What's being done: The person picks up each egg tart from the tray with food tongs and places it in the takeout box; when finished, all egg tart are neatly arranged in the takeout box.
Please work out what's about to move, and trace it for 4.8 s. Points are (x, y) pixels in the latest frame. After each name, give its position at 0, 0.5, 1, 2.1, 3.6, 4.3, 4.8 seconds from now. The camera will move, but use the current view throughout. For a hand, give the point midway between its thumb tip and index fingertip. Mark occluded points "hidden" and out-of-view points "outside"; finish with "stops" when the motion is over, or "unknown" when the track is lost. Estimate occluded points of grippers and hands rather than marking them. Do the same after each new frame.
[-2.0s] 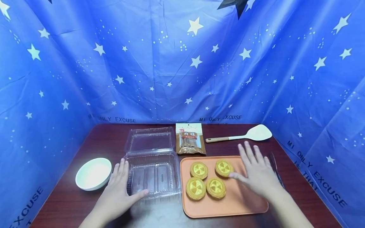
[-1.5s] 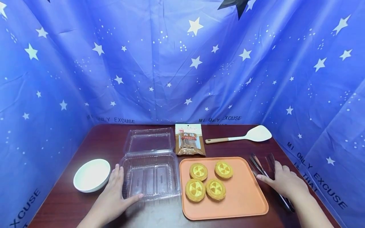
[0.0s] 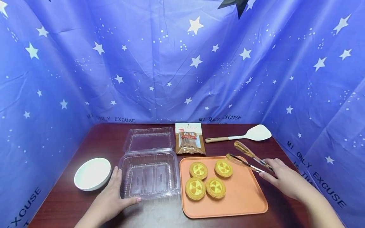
metal food tongs: (258, 165) (254, 174) (251, 175) (242, 167) (182, 175) (168, 173) (170, 173)
yellow egg tart: (224, 168) (224, 168) (224, 168) (213, 159) (155, 178) (144, 177) (144, 177)
right hand: (263, 169) (258, 177) (257, 182) (249, 172) (192, 179) (177, 175) (178, 174)

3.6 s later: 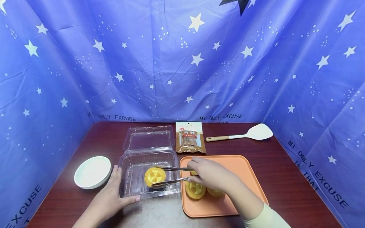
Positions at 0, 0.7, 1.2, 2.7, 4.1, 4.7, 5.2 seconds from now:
metal food tongs: (182, 174) (168, 172) (169, 172) (164, 166) (222, 166) (230, 167) (229, 169)
yellow egg tart: (155, 177) (144, 176) (144, 176) (135, 168) stops
yellow egg tart: (193, 172) (193, 172) (193, 172) (193, 172) (193, 172) (193, 172) (205, 165)
right hand: (193, 178) (177, 174) (178, 173) (170, 168) (227, 168) (237, 170) (237, 173)

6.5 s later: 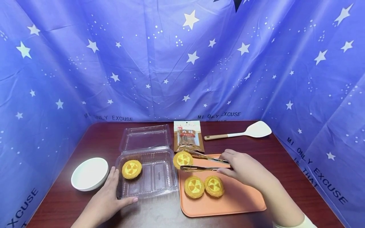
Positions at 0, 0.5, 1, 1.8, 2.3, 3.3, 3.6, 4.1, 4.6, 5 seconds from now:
metal food tongs: (213, 164) (191, 170) (175, 174) (174, 176) (169, 178) (203, 163) (214, 170) (221, 182) stops
yellow egg tart: (183, 160) (162, 172) (149, 179) (145, 183) (139, 185) stops
right hand: (221, 168) (201, 174) (186, 177) (184, 178) (177, 178) (210, 165) (222, 173) (230, 185) stops

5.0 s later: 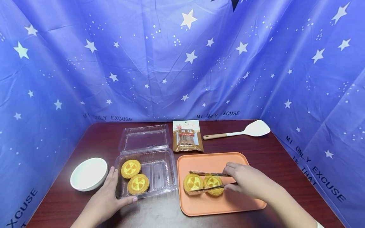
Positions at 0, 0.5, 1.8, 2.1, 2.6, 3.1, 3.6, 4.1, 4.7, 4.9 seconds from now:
metal food tongs: (218, 181) (216, 172) (180, 164) (178, 164) (179, 165) (174, 164) (173, 163) (180, 161) (199, 163) (210, 165)
yellow egg tart: (193, 184) (191, 173) (158, 168) (155, 169) (157, 168) (152, 167) stops
right hand: (229, 184) (227, 176) (190, 167) (186, 166) (186, 168) (182, 166) (179, 165) (188, 165) (207, 166) (218, 168)

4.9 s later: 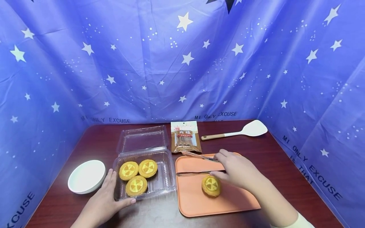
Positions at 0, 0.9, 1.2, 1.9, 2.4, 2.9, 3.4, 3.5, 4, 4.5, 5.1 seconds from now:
metal food tongs: (208, 165) (235, 183) (241, 187) (237, 186) (226, 177) (206, 170) (188, 171) (187, 171) (180, 169) (179, 169) (185, 171)
yellow egg tart: (212, 186) (212, 186) (212, 186) (207, 183) (194, 174) (175, 170) (160, 177) (159, 177) (157, 179) stops
right hand: (215, 169) (245, 187) (249, 191) (247, 191) (235, 182) (214, 173) (197, 174) (196, 174) (188, 171) (185, 171) (194, 174)

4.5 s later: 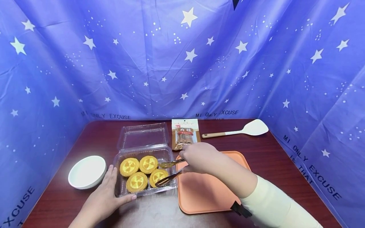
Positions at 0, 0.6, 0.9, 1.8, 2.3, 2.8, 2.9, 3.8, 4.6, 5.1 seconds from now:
metal food tongs: (181, 167) (187, 169) (191, 172) (260, 162) (269, 171) (268, 171) (268, 171) (268, 170) (265, 166) (265, 166)
right hand: (186, 169) (195, 172) (201, 176) (259, 163) (272, 171) (270, 171) (270, 171) (270, 168) (240, 141) (191, 134)

